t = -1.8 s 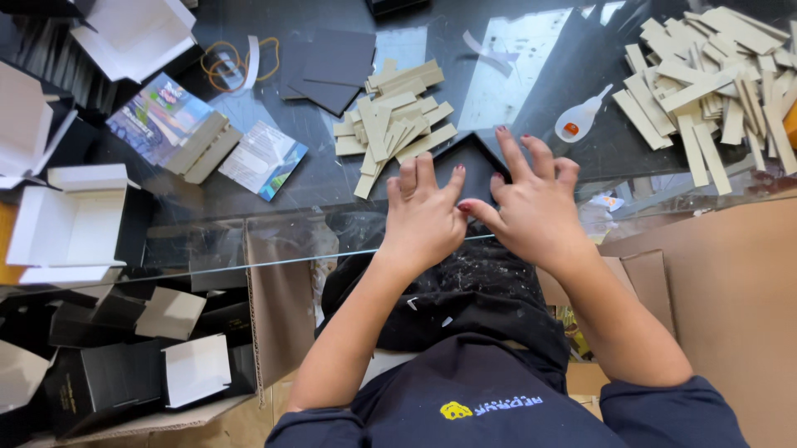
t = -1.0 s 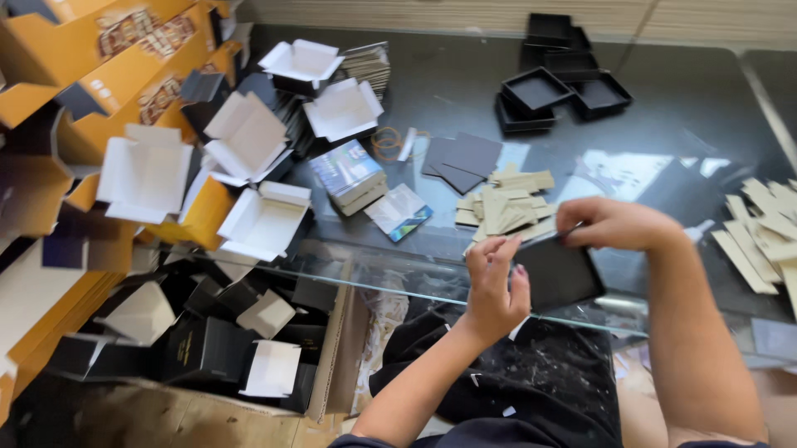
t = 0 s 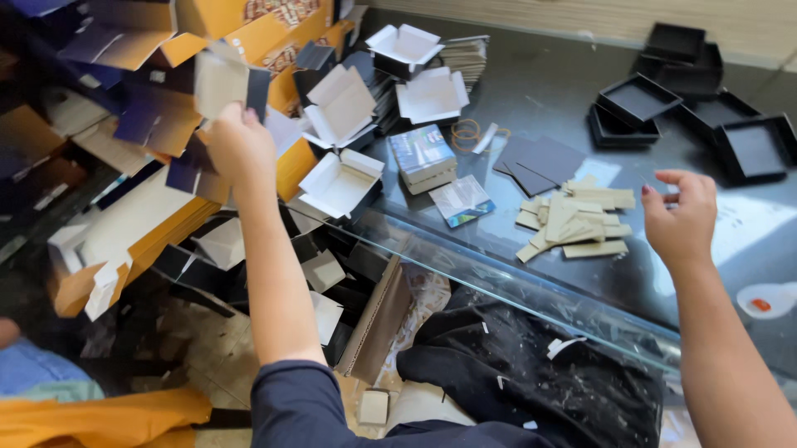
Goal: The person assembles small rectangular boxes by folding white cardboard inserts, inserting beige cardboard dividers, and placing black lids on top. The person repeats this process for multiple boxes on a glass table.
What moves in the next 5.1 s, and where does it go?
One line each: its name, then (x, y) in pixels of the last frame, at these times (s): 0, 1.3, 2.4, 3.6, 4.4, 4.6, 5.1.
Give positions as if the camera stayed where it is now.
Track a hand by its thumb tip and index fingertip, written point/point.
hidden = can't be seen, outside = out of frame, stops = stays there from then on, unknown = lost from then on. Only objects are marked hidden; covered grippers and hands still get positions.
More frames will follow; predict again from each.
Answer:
black folding box with white interior: (232, 85) (604, 298) stops
printed square card with white back: (462, 200) (462, 200) (464, 188) (448, 143) (426, 156) stops
square cardboard base insert: hidden hidden hidden hidden (495, 198) (500, 199) (625, 211)
left hand: (246, 114)/(255, 120) (425, 173)/(425, 157) (470, 196)/(470, 192) (421, 137)/(426, 143) (468, 195)/(483, 179) (471, 196)/(487, 182) (606, 211)/(617, 177)
right hand: (649, 188)/(659, 176) (628, 232)/(624, 227) (641, 224)/(629, 224) (642, 223)/(634, 222) (643, 222)/(634, 222) (646, 220)/(638, 219) (651, 221)/(646, 222)

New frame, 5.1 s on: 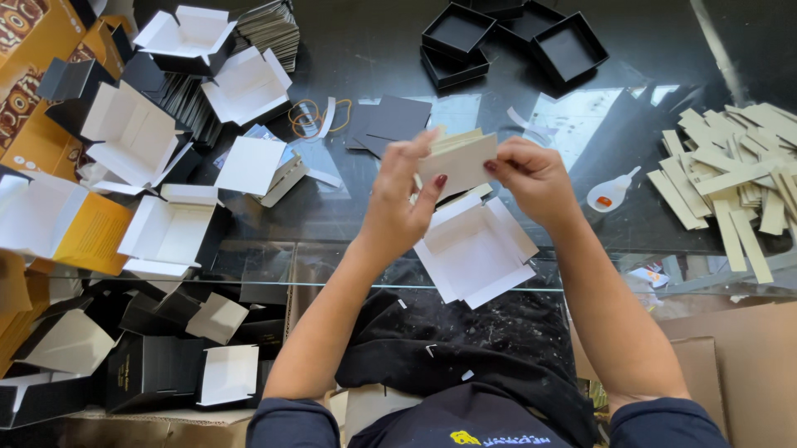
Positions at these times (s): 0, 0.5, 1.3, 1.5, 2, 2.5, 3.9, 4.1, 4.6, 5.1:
black folding box with white interior: (474, 251) (484, 254) (485, 242) (484, 242) (483, 238) (481, 235) (476, 242) (476, 242) (472, 233) (470, 236)
square cardboard base insert: (457, 164) (488, 136) (481, 245) (479, 244) (476, 245) stops
beige cardboard strip: hidden hidden hidden hidden hidden hidden (741, 204) (704, 181) (470, 267) hidden
left hand: (439, 172)/(435, 134) (432, 235)/(426, 217) (451, 265)/(437, 220) (450, 265)/(439, 219) (448, 264)/(441, 221) (424, 205)/(409, 195) (448, 289)/(457, 238) (444, 290)/(448, 221) (451, 284)/(461, 251) (452, 283)/(463, 277)
right hand: (489, 161)/(485, 164) (515, 140)/(511, 141) (514, 241)/(514, 225) (509, 238)/(513, 227) (475, 291)/(494, 265) (465, 312)/(489, 255) (770, 228)/(759, 225) (719, 196)/(717, 194) (498, 259)/(498, 264) (490, 262)/(501, 270)

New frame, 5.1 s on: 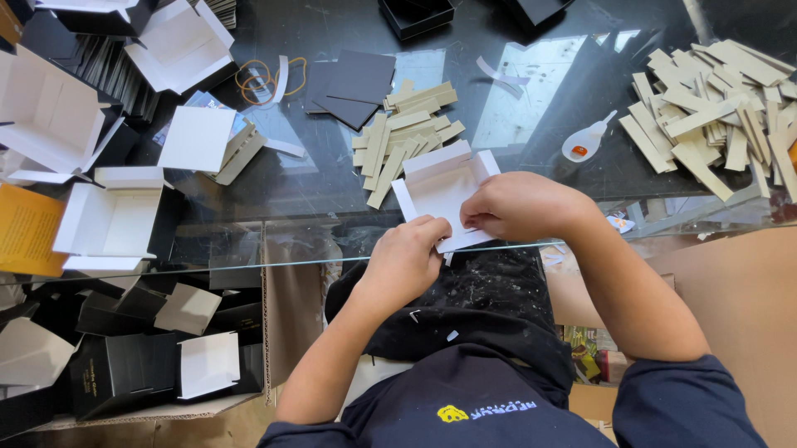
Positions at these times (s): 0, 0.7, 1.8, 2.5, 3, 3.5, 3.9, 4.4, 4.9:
black folding box with white interior: (448, 199) (451, 197) (444, 205) (445, 207) (439, 214) (442, 217) (439, 226) stops
beige cardboard strip: hidden (702, 164) (429, 180) (429, 170) (440, 179) (453, 203) hidden hidden hidden
beige cardboard strip: hidden hidden hidden hidden hidden (377, 145) (424, 229) (433, 236) (439, 243)
left hand: (433, 250)/(444, 242) (428, 253)/(435, 248) (424, 256)/(431, 246) (444, 267)/(425, 249) (446, 274)/(416, 247) (445, 275)/(416, 247) (438, 289)/(408, 247) (431, 286)/(405, 249) (430, 286)/(410, 253)
right hand: (471, 224)/(482, 231) (697, 172)/(712, 165) (462, 194)/(454, 191) (452, 168)/(435, 151) (446, 197)/(432, 142) (384, 135)/(378, 134) (454, 220)/(438, 224) (462, 228)/(465, 233) (471, 238)/(474, 242)

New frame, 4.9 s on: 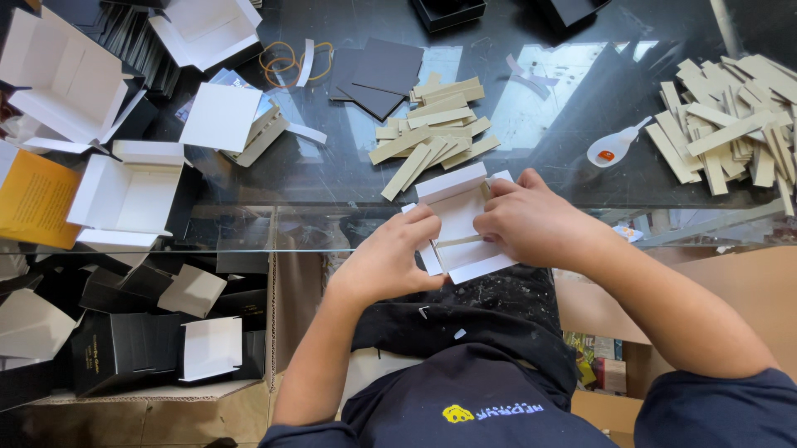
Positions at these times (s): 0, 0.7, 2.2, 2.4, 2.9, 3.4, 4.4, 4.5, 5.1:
black folding box with white interior: (462, 225) (465, 220) (476, 195) (476, 197) (475, 189) (471, 196) (452, 207) (469, 208) (483, 199)
left hand: (449, 283)/(430, 248) (443, 274)/(447, 249) (424, 230)/(430, 182) (427, 233)/(431, 187) (443, 218)/(431, 193) (436, 211)/(431, 190) (432, 223)/(412, 180) (449, 232)/(431, 178) (384, 176)/(385, 177)
right hand: (490, 237)/(492, 242) (480, 246)/(492, 243) (427, 250)/(433, 211) (436, 268)/(432, 217) (488, 204)/(522, 136) (482, 198)/(503, 156) (540, 207)/(578, 152) (520, 219)/(518, 193) (486, 269)/(475, 256)

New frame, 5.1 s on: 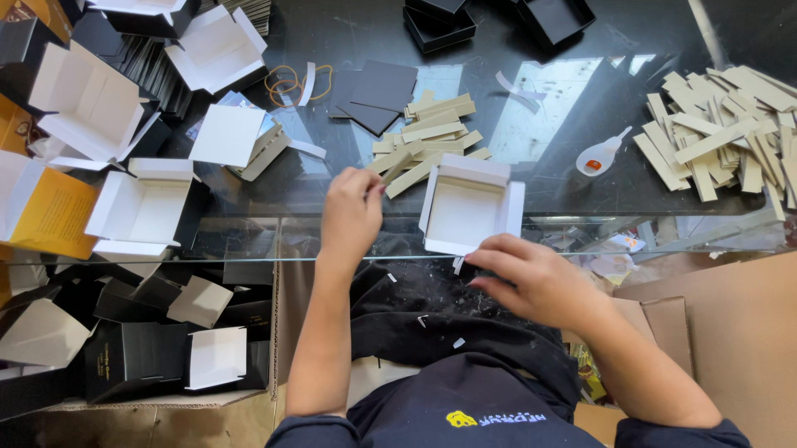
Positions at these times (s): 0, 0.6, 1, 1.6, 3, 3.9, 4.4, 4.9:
beige cardboard strip: (394, 169) (542, 178) (465, 223) hidden hidden hidden hidden hidden
left hand: (380, 189)/(381, 190) (489, 293)/(464, 245) (453, 266)/(446, 224) (454, 267)/(456, 246) (461, 249)/(460, 239) (455, 245)/(457, 237) (453, 245)/(447, 249) (450, 249)/(449, 251)
right hand: (476, 276)/(465, 262) (537, 183)/(526, 176) (489, 216)/(485, 222) (478, 236)/(485, 237) (495, 230)/(495, 233) (463, 258)/(466, 243) (464, 255)/(464, 241) (495, 247)/(496, 228)

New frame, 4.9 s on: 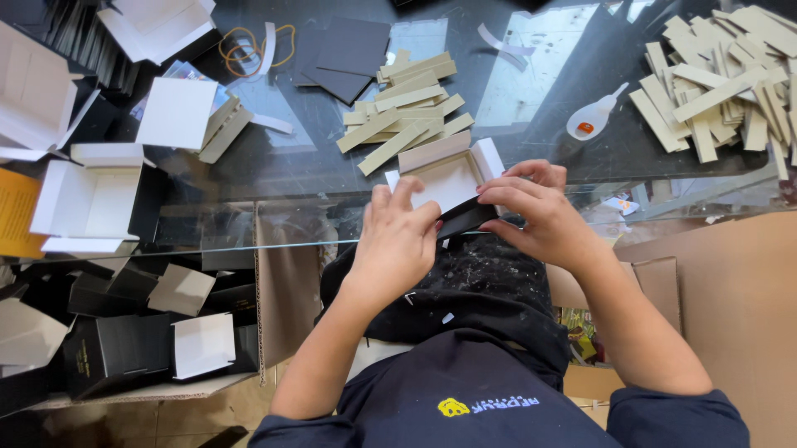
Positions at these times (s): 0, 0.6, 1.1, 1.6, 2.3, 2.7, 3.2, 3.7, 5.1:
left hand: (432, 226)/(431, 227) (469, 212)/(461, 213) (464, 212)/(471, 217) (429, 230)/(431, 227) (430, 244)/(426, 240) (428, 232)/(426, 236) (424, 219)/(427, 212) (425, 214)/(417, 219) (459, 206)/(451, 207)
right hand: (479, 222)/(480, 201) (477, 224)/(489, 198) (476, 223)/(491, 199) (477, 218)/(479, 204) (505, 222)/(486, 201) (480, 211)/(474, 211) (469, 195)/(463, 185) (440, 228)/(444, 210) (462, 219)/(471, 201)

